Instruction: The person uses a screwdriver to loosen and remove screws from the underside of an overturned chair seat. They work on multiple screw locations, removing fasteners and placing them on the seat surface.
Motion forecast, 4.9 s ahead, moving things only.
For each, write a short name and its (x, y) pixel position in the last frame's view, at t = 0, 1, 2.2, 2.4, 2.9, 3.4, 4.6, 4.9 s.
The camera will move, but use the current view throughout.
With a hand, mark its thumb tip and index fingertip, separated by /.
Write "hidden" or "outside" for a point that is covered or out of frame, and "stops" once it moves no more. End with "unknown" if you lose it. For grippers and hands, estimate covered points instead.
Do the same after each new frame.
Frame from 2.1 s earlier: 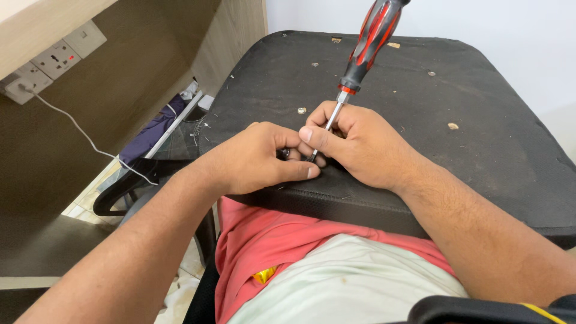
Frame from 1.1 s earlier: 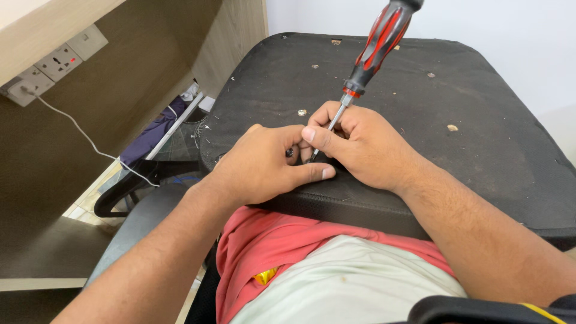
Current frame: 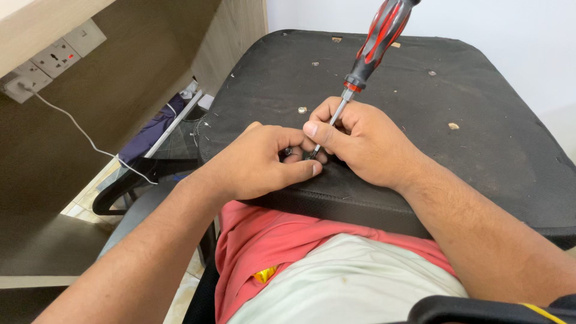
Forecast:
red and black screwdriver: (358, 77) (363, 78) (360, 74) (362, 73) (367, 71) (370, 70) (309, 131) (251, 138)
left hand: (321, 170)/(314, 164) (329, 172)/(295, 163) (319, 168)/(305, 163) (317, 174)/(298, 162) (320, 167)/(298, 158) (318, 167)/(306, 155) (304, 122)/(318, 107) (324, 93)/(324, 86)
right hand: (311, 128)/(313, 137) (313, 127)/(317, 136) (313, 124)/(316, 133) (312, 122)/(315, 132) (315, 119)/(318, 129) (316, 117)/(319, 129) (345, 148)/(314, 129) (326, 132)/(317, 104)

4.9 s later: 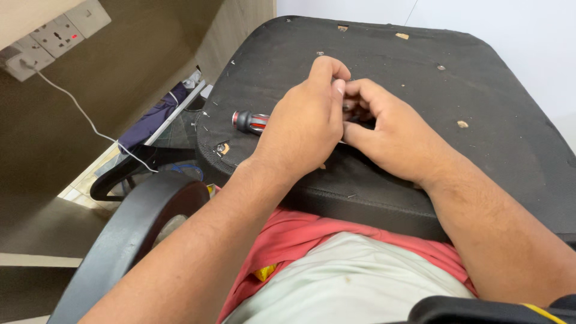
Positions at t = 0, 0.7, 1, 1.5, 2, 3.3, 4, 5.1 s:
red and black screwdriver: (261, 124) (261, 124) (261, 124) (266, 124) (268, 121) (245, 112) (264, 95) (238, 88)
dark metal bolt: hidden hidden hidden hidden hidden (310, 136) (322, 136) (322, 146)
left hand: (340, 84)/(340, 76) (346, 133)/(345, 84) (339, 137)/(345, 77) (339, 141)/(340, 81) (338, 133)/(345, 78) (303, 130)/(313, 125) (303, 118)/(323, 115) (285, 92)/(296, 95)
right hand: (339, 124)/(331, 95) (351, 112)/(344, 115) (342, 117)/(342, 126) (340, 120)/(338, 127) (338, 131)/(338, 119) (316, 144)/(321, 137) (323, 145)/(327, 134) (315, 159)/(314, 153)

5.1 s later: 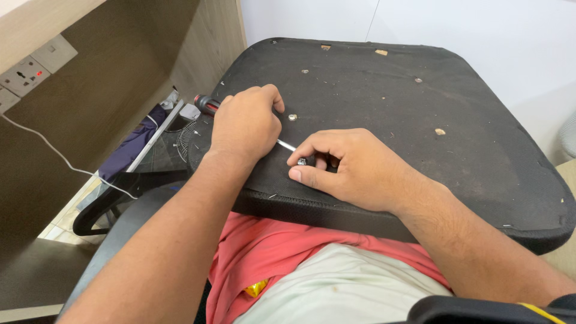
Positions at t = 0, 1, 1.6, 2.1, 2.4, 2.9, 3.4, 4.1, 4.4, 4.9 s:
right hand: (296, 177)/(295, 170) (297, 179)/(302, 168) (302, 165)/(291, 158) (303, 164)/(301, 160) (304, 166)/(306, 163) (300, 163)/(296, 160) (304, 172)/(307, 167) (306, 167)/(292, 155) (304, 173)/(290, 160) (303, 176)/(300, 162)

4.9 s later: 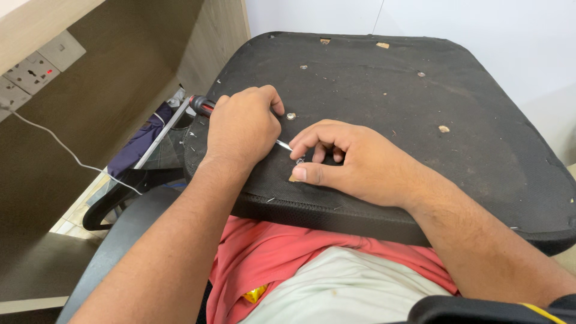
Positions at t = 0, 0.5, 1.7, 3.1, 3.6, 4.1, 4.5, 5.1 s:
right hand: (302, 177)/(299, 163) (302, 170)/(297, 161) (300, 176)/(299, 165) (299, 167)/(284, 160) (299, 163)/(296, 156) (293, 174)/(304, 166) (302, 169)/(295, 158) (298, 171)/(298, 165)

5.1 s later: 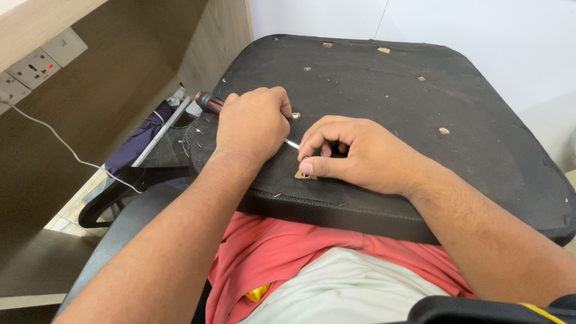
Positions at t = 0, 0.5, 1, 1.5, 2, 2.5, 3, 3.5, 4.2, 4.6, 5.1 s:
right hand: (305, 170)/(304, 164) (310, 168)/(296, 160) (307, 168)/(302, 160) (310, 164)/(296, 156) (308, 169)/(305, 157) (305, 165)/(295, 157) (309, 166)/(304, 157) stops

